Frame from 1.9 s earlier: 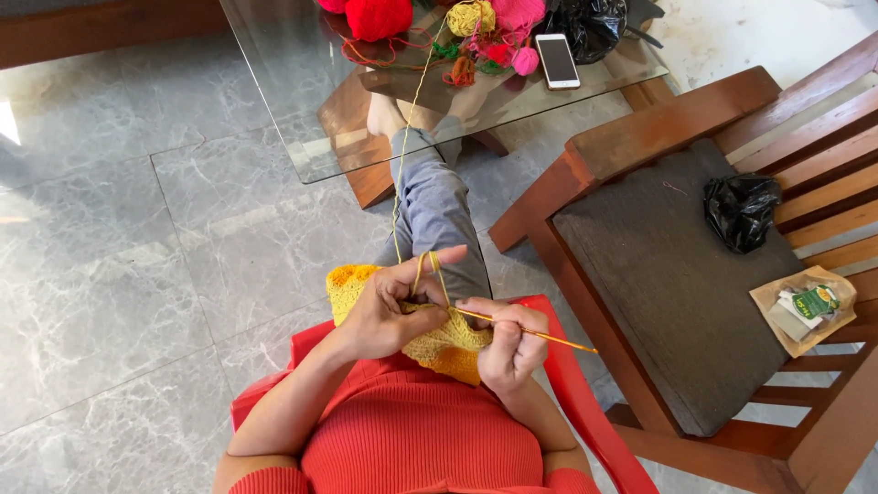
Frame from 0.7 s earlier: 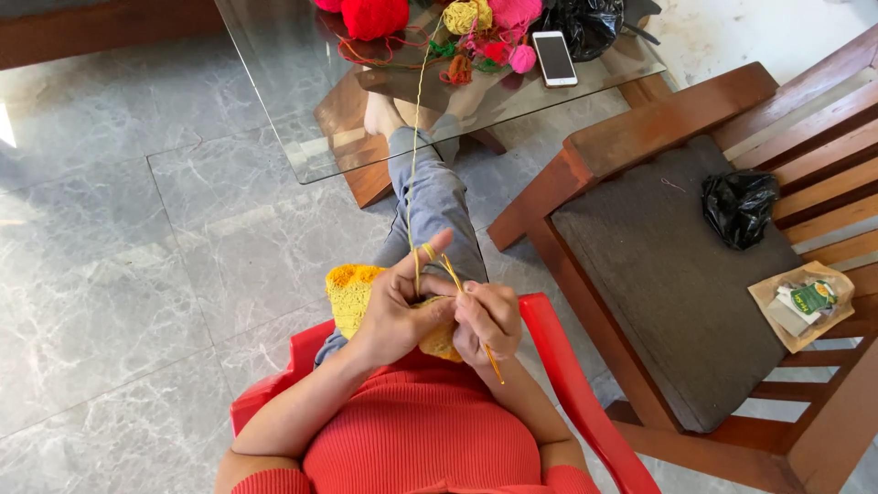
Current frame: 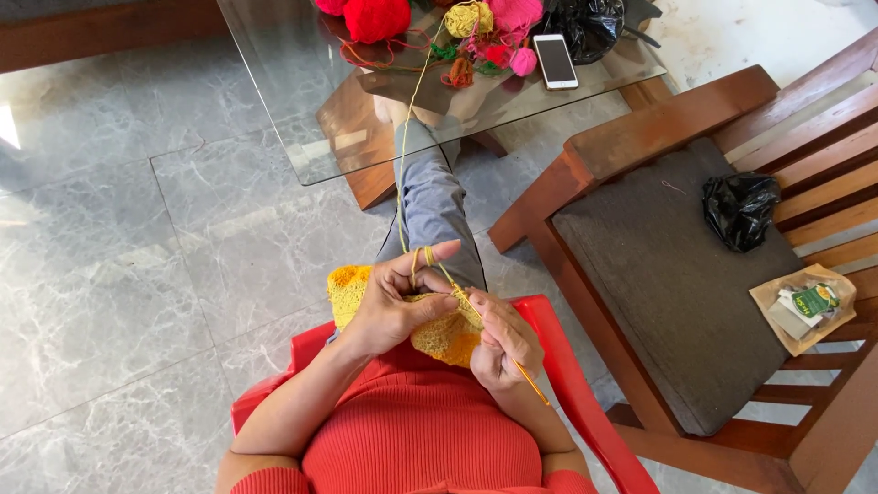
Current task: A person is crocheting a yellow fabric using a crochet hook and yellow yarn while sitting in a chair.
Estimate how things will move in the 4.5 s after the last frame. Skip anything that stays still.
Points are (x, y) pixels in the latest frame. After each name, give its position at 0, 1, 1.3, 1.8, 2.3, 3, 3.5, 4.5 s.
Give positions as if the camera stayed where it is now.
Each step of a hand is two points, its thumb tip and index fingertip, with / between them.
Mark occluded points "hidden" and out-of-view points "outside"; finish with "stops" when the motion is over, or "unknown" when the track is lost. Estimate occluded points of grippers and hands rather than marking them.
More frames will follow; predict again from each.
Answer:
orange crochet hook: (499, 343) (494, 339) (489, 342) (505, 356) (509, 350) (507, 350) (494, 312) (523, 297)
left hand: (461, 306)/(458, 244) (454, 307)/(456, 255) (441, 298)/(444, 257) (434, 312)/(453, 274) (431, 330)/(457, 283) (438, 326)/(457, 285) (471, 322)/(471, 262) (471, 332)/(423, 212)
right hand: (486, 338)/(484, 319) (478, 329)/(476, 317) (476, 334)/(473, 323) (487, 348)/(480, 336) (494, 346)/(482, 333) (492, 345)/(479, 332) (480, 301)/(466, 297) (515, 290)/(504, 291)

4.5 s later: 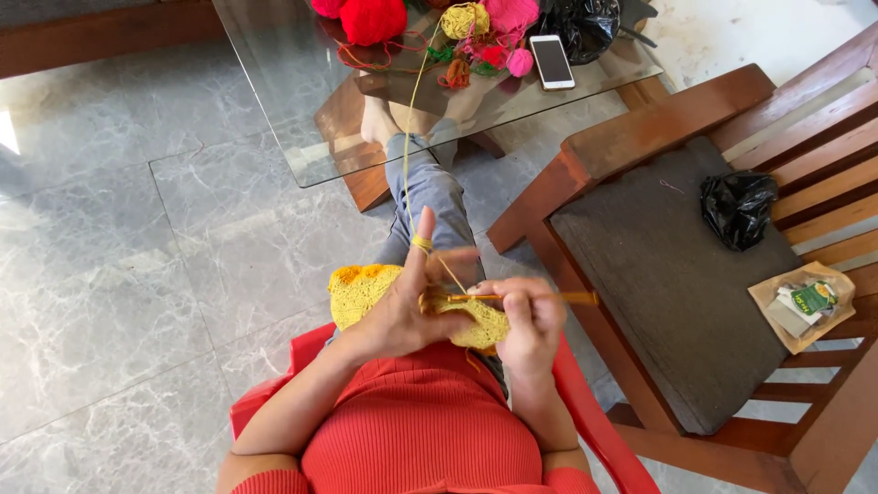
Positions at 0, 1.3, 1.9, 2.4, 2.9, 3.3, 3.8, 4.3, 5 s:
orange crochet hook: (521, 296) (529, 306) (510, 323) (496, 331) (527, 310) (519, 305) (475, 307) (509, 325) (495, 313)
left hand: (469, 331)/(420, 212) (456, 311)/(459, 239) (448, 294)/(461, 266) (456, 311)/(446, 232) (452, 306)/(443, 232) (460, 306)/(452, 239) (461, 296)/(443, 230) (456, 301)/(445, 232) (460, 312)/(460, 249)
right hand: (513, 289)/(502, 291) (527, 300)/(508, 302) (487, 305)/(478, 300) (473, 325)/(474, 313) (532, 306)/(516, 308) (524, 304)/(506, 301) (456, 291)/(459, 285) (503, 320)/(490, 306) (486, 303)/(475, 300)

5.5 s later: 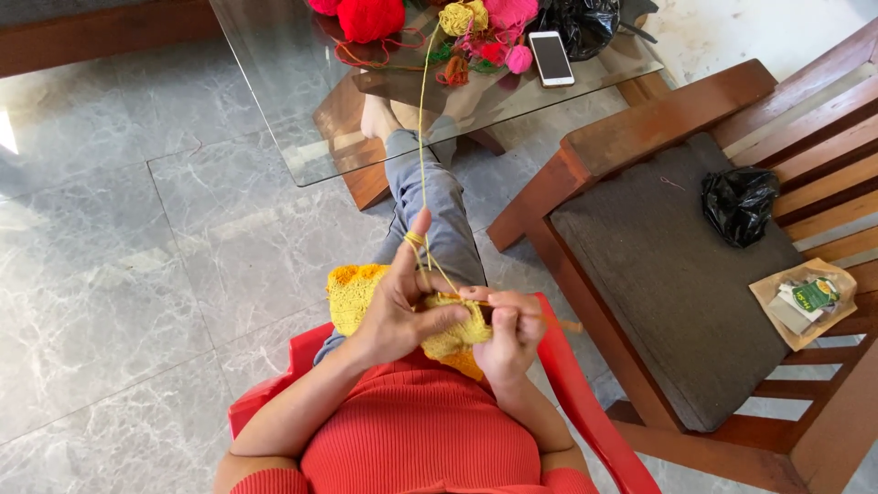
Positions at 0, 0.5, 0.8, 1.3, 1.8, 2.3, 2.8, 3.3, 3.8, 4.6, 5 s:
orange crochet hook: (508, 310) (480, 319) (504, 326) (503, 339) (521, 325) (476, 325) (509, 289) (523, 292) (527, 306) (479, 329) (496, 334)
left hand: (472, 318)/(422, 210) (470, 317)/(430, 216) (460, 311)/(431, 217) (440, 310)/(441, 236) (445, 317)/(451, 253) (461, 308)/(447, 241) (452, 299)/(460, 248) (455, 312)/(465, 254) (449, 301)/(465, 262) (464, 309)/(452, 242) (450, 304)/(448, 251)
right hand: (513, 307)/(497, 302) (463, 309)/(464, 303) (496, 323)/(486, 310) (496, 338)/(487, 326) (523, 325)/(506, 315) (456, 310)/(454, 304) (519, 283)/(500, 282) (529, 289)/(513, 286) (516, 297)/(500, 296) (464, 323)/(466, 312) (488, 336)/(487, 324)

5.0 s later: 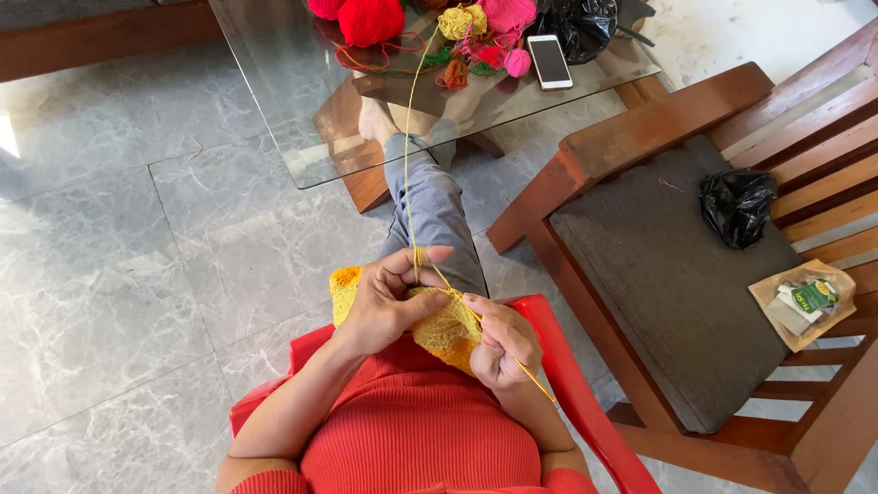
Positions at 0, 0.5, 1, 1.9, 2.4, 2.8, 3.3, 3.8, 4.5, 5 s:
orange crochet hook: (495, 335) (510, 306) (514, 297) (519, 314) (516, 322) (483, 337) (520, 344) (507, 340) (514, 306) (480, 317)
left hand: (450, 305)/(447, 253) (449, 305)/(452, 264) (439, 287)/(433, 286) (431, 266)/(427, 277) (471, 330)/(418, 215) (469, 318)/(412, 222) (458, 324)/(421, 219) (446, 308)/(440, 228) (457, 314)/(446, 233) (463, 307)/(409, 217)
right hand: (487, 337)/(486, 325) (507, 299)/(492, 299) (520, 292)/(503, 294) (525, 309)/(508, 311) (516, 319)/(500, 309) (467, 325)/(467, 323) (512, 331)/(502, 320) (488, 326)/(483, 320) (513, 297)/(500, 299) (461, 302)/(464, 295)

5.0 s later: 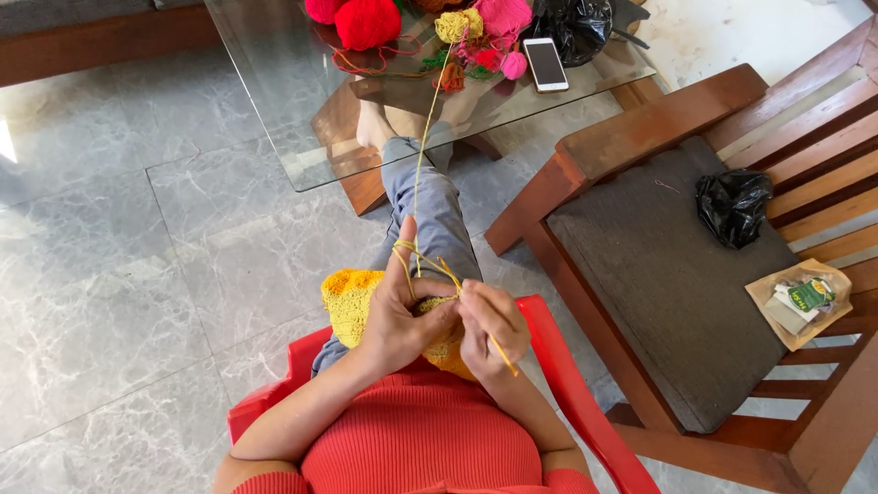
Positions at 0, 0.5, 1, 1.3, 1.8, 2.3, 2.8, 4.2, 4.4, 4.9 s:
orange crochet hook: (479, 317) (500, 313) (507, 333) (497, 343) (496, 347) (496, 344) (493, 318) (504, 353) (512, 355) (511, 344)
left hand: (462, 307)/(407, 219) (462, 311)/(420, 217) (451, 307)/(431, 222) (455, 309)/(424, 219) (446, 305)/(418, 219) (460, 320)/(416, 221) (472, 325)/(423, 227) (430, 299)/(433, 241) (436, 308)/(447, 256) (434, 338)/(464, 279)
right hand: (459, 303)/(462, 296) (495, 312)/(481, 299) (495, 328)/(488, 315) (482, 339)/(482, 328) (485, 345)/(483, 330) (478, 337)/(475, 328) (492, 324)/(477, 309) (498, 353)/(491, 336) (505, 356)/(496, 338) (502, 347)/(488, 337)

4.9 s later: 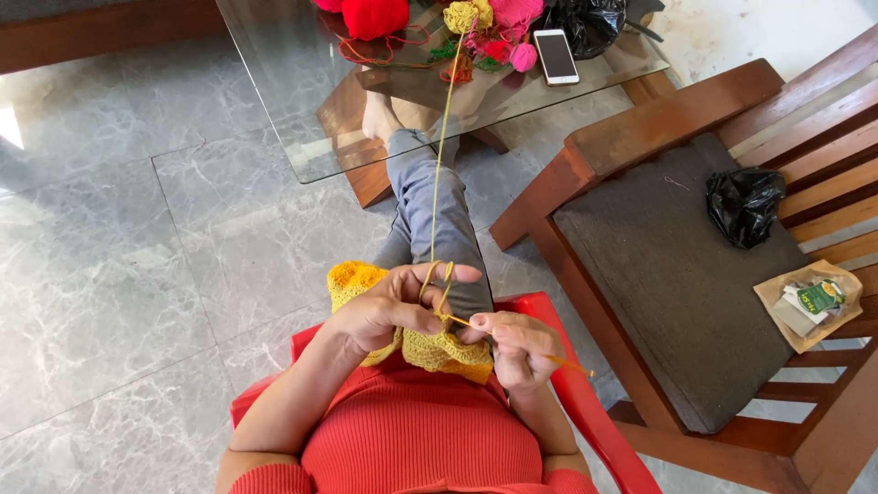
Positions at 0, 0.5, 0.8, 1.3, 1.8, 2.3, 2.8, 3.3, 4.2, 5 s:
orange crochet hook: (517, 343) (519, 316) (500, 294) (505, 277) (493, 224) (529, 273) (535, 279) (535, 308) (532, 299) (511, 326)
yellow and orange crocheted fabric: (417, 332) (418, 332) (424, 323) (426, 315) (441, 294) (443, 312) (452, 321) (445, 340) (453, 324) (433, 319)
left hand: (440, 335)/(471, 275) (441, 331)/(473, 275) (467, 313)/(457, 240) (452, 276)/(458, 275) (447, 240)/(455, 239) (470, 271)/(468, 266) (488, 312)/(472, 227) (464, 337)/(510, 260) (493, 319)/(474, 240) (472, 288)/(463, 247)
right hand: (508, 345)/(494, 335) (521, 315)/(505, 311) (497, 288)/(487, 286) (490, 276)/(487, 251) (508, 241)/(515, 231) (500, 267)/(496, 259) (530, 279)/(523, 278) (524, 310)/(516, 304) (515, 292)/(510, 287) (481, 310)/(484, 300)

